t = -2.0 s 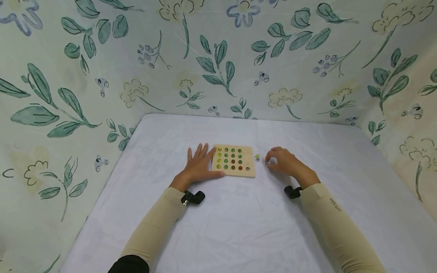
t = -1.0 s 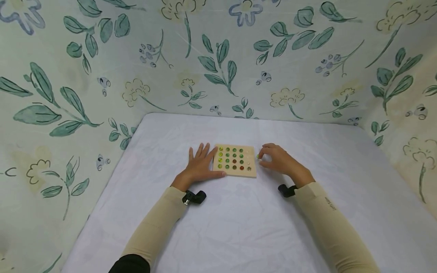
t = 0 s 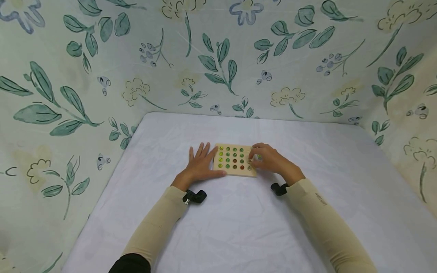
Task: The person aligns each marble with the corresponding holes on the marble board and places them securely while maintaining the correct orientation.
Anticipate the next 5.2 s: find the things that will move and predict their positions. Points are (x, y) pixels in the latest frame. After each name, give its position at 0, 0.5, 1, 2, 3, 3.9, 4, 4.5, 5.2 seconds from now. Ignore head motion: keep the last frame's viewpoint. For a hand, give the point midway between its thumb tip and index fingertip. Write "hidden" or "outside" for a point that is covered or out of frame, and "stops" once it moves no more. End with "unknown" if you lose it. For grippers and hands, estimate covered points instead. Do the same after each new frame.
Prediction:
right hand: (254, 163) (253, 163) (253, 164) (261, 162) (264, 161) (263, 161) (263, 161) (263, 161) (258, 158)

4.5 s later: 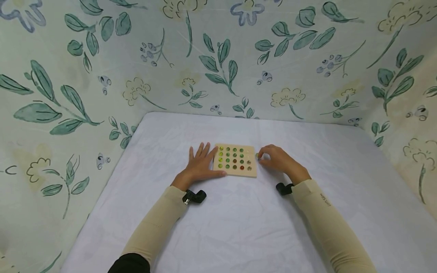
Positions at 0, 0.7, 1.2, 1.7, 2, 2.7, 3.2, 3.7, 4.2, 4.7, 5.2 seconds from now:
green-tinted glass marble: (258, 155) (256, 155) (250, 155) stops
right hand: (263, 161) (258, 158) (253, 157) (252, 157) (252, 157) (251, 157) (252, 157) (252, 157) (257, 158) (261, 156) (261, 157)

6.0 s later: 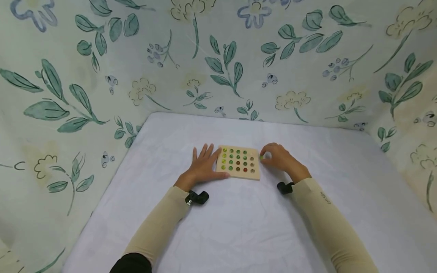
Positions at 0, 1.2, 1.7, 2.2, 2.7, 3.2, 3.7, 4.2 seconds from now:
yellow glass marble: (262, 158) (261, 157) (261, 154) (258, 150) (253, 150) stops
right hand: (265, 160) (265, 159) (265, 157) (261, 153) (257, 152) stops

